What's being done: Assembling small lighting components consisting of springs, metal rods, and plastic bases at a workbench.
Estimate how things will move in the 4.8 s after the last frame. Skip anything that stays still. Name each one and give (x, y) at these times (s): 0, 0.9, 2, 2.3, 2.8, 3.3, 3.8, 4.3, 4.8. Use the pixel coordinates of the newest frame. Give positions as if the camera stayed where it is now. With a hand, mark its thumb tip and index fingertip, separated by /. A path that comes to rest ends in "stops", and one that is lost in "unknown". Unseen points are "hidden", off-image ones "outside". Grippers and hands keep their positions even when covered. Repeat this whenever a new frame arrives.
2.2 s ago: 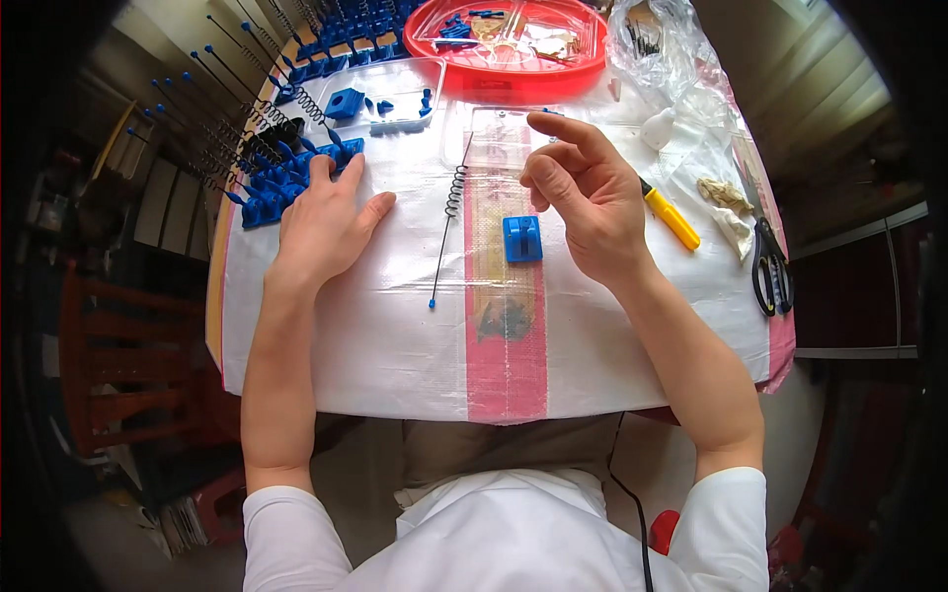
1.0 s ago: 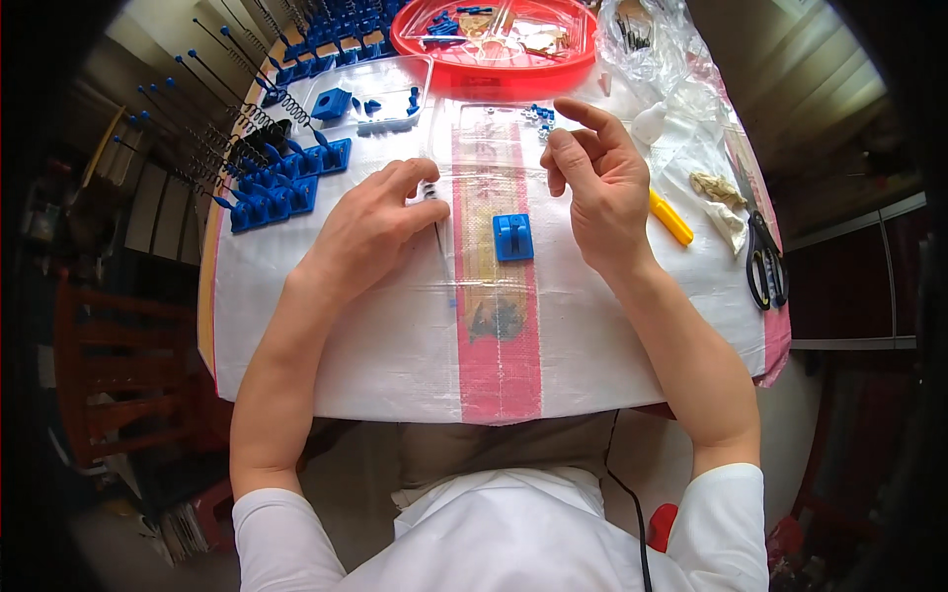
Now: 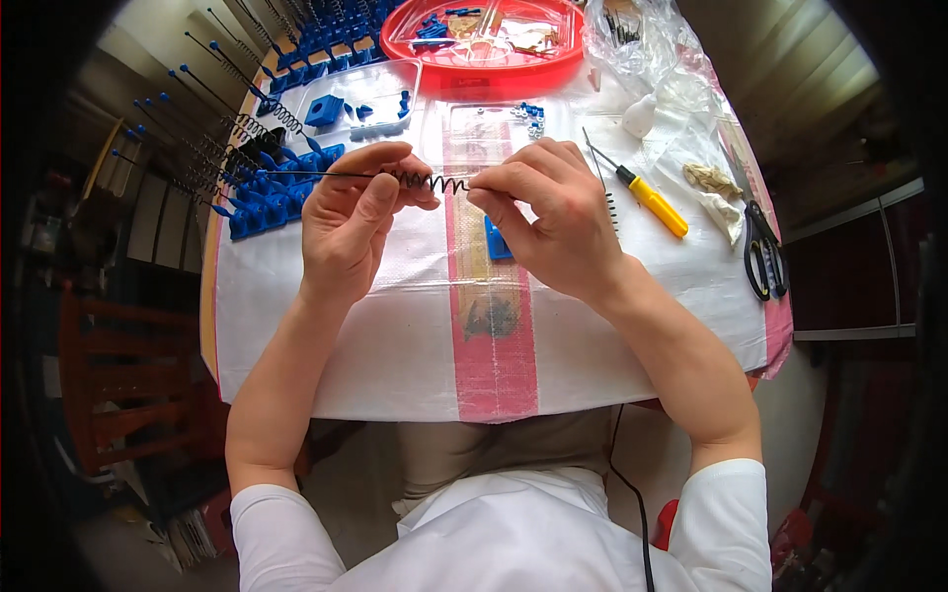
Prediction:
black coiled spring rod with blue tip: (430, 184) (426, 190) (455, 131) (460, 130) (455, 133) (445, 150) (510, 87) (617, 45) (501, 112)
left hand: (383, 179)/(404, 153) (380, 182)/(401, 144) (60, 340)/(55, 289) (155, 414)/(146, 414) (225, 445)/(217, 454) (158, 424)/(148, 427) (422, 212)/(456, 175) (454, 166)/(480, 118) (471, 109)/(483, 97)
right hand: (479, 198)/(488, 187) (474, 215)/(483, 212) (507, 159)/(515, 155) (510, 161)/(515, 154) (512, 165)/(515, 158) (512, 183)/(514, 172) (537, 138)/(541, 133) (592, 89)/(585, 89) (543, 152)/(544, 146)

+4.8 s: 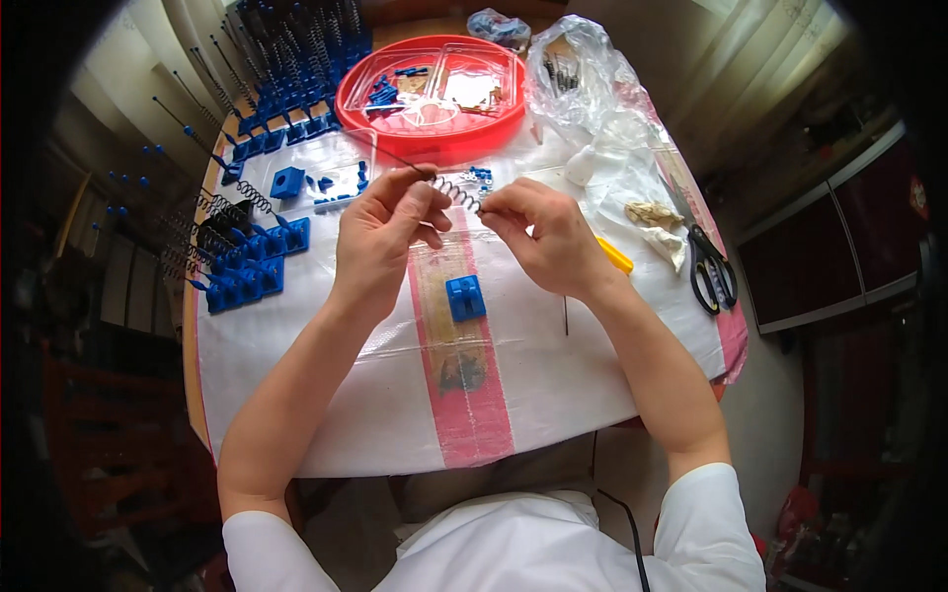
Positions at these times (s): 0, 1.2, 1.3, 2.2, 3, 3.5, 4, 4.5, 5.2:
black coiled spring rod with blue tip: (450, 191) (440, 232) (436, 230) (358, 234) (369, 251) (386, 280) (382, 279) (383, 276) (359, 229)
square blue plastic base: (465, 297) (465, 297) (465, 297) (463, 299) (459, 277) stops
left hand: (423, 187)/(433, 172) (432, 234)/(435, 212) (432, 233)/(434, 208) (363, 233)/(359, 202) (375, 250)/(372, 219) (399, 282)/(393, 250) (396, 283)/(388, 249) (398, 279)/(386, 247) (345, 231)/(350, 205)
right hand: (490, 219)/(491, 212) (481, 249)/(490, 245) (479, 251)/(488, 246) (473, 302)/(473, 263) (490, 250)/(490, 228) (447, 179)/(445, 170) (337, 176)/(327, 173) (337, 181)/(328, 176) (477, 221)/(478, 205)

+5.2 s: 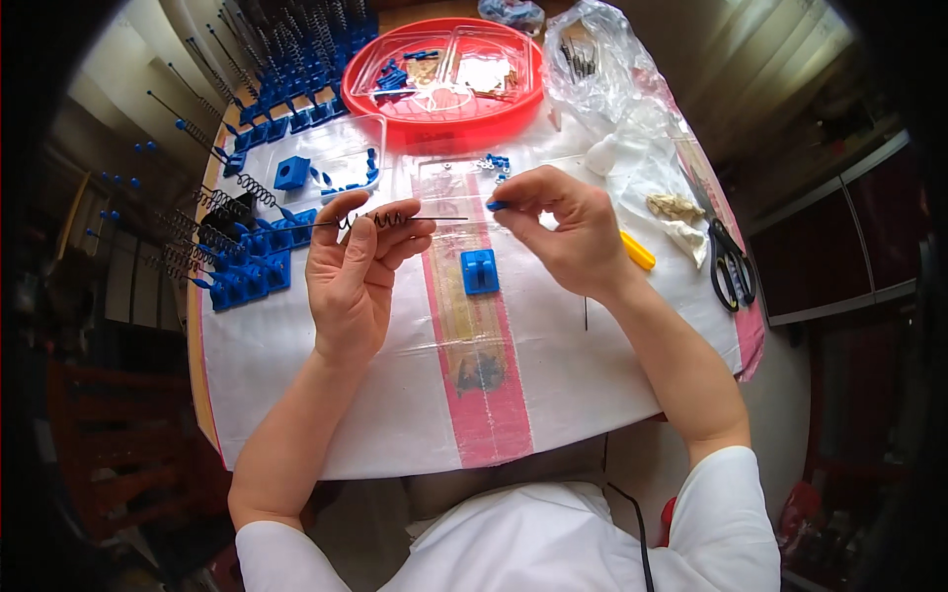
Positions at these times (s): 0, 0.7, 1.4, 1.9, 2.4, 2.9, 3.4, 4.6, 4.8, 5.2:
black coiled spring rod with blue tip: (373, 221) (381, 225) (390, 230) (418, 243) (398, 229) (406, 197) (387, 197) stops
small blue plastic sleeve: (498, 206) (484, 223) (480, 232) (472, 243) (449, 235) (458, 213) (429, 212) stops
white glue bottle with long nozzle: (601, 155) (601, 155) (601, 155) (601, 155) (601, 155) (601, 155) hidden (621, 153) (609, 168) (608, 208)
right hand: (500, 213)/(502, 195) (493, 231)/(489, 215) (487, 242)/(483, 224) (480, 253)/(479, 237) (483, 246)/(486, 236) (489, 230)/(494, 227) (637, 126)/(642, 135) (609, 165)/(617, 159) (604, 183)/(607, 174) (604, 229)/(598, 214)

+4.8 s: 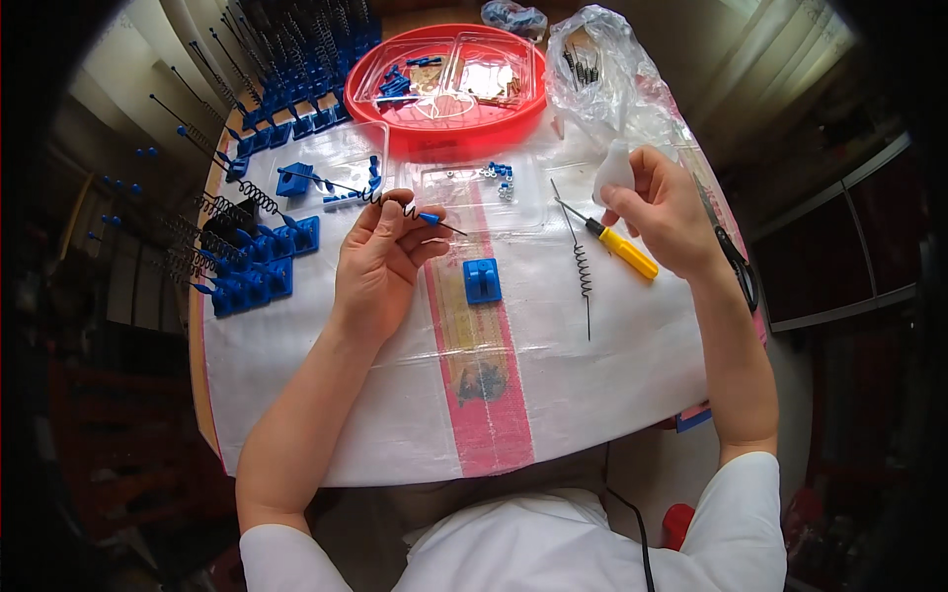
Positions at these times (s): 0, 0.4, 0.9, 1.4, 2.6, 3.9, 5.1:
white glue bottle with long nozzle: (613, 178) (613, 217) (645, 222) (643, 264) stops
right hand: (608, 192)/(611, 183) (608, 238)/(602, 224) (644, 236)/(635, 228) (649, 274)/(645, 268) stops

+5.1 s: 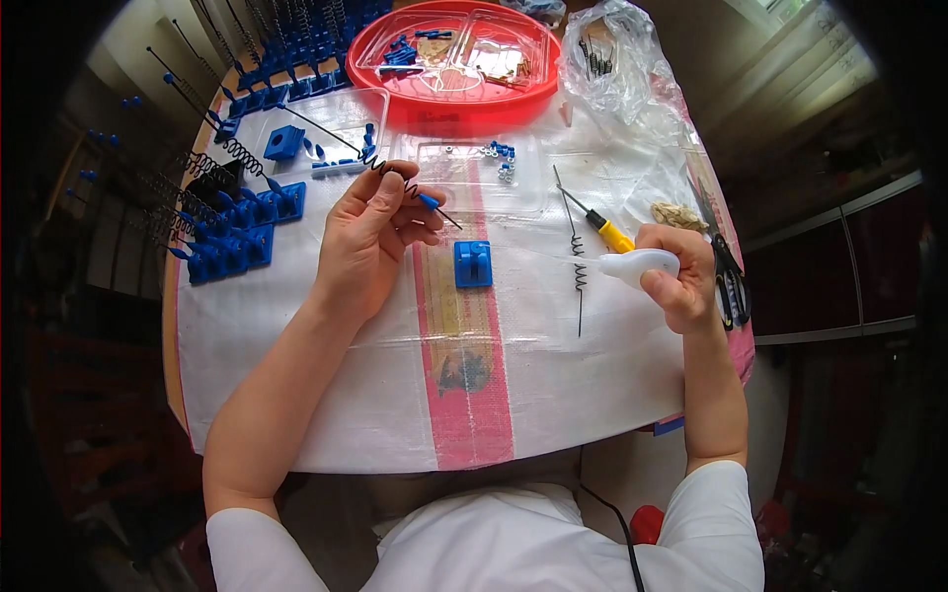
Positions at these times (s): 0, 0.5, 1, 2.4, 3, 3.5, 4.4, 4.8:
white glue bottle with long nozzle: (641, 268) (640, 267) (639, 268) (640, 268) (640, 267) (638, 268) (667, 218) (664, 182)
right hand: (646, 280)/(645, 272) (645, 279)/(644, 273) (645, 280)/(645, 274) (644, 279)/(642, 272) (645, 278)/(643, 271) (644, 279)/(642, 273) (675, 227)/(657, 217) (665, 192)/(653, 180)

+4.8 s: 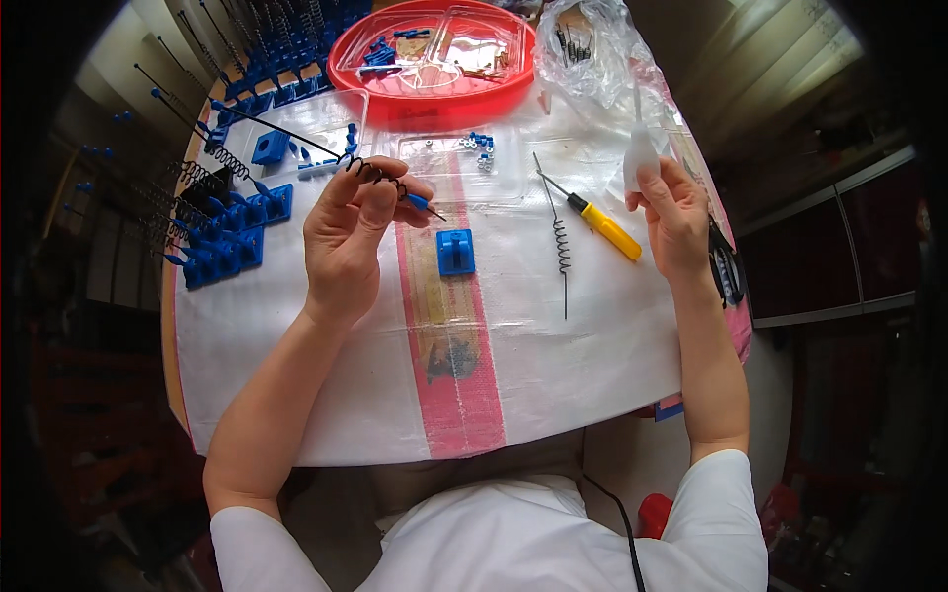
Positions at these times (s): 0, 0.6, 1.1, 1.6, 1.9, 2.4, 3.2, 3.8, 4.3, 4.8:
black coiled spring rod with blue tip: (376, 178) (391, 137) (412, 173) (429, 180) (429, 179) (428, 178) (443, 182) stops
small blue plastic sleeve: (418, 201) (428, 181) (447, 209) (455, 217) (454, 219) (452, 218) (457, 224) (457, 233) stops
white glue bottle with long nozzle: (641, 160) (595, 127) (563, 135) (562, 139) (562, 139) (562, 139) (562, 139) (562, 139) (562, 139) hidden
left hand: (383, 190)/(403, 168) (406, 162)/(423, 144) (433, 199)/(443, 184) (445, 209)/(455, 189) (446, 209)/(451, 192) (448, 208)/(454, 191) (456, 211)/(467, 195) stops
right hand: (643, 170)/(631, 159) (579, 144)/(589, 136) (556, 145)/(569, 138) (557, 149)/(570, 141) (556, 148)/(570, 140) (557, 147)/(570, 141) (558, 148)/(568, 141) (558, 148)/(572, 141) (559, 149)/(575, 144) (557, 147)/(579, 148)

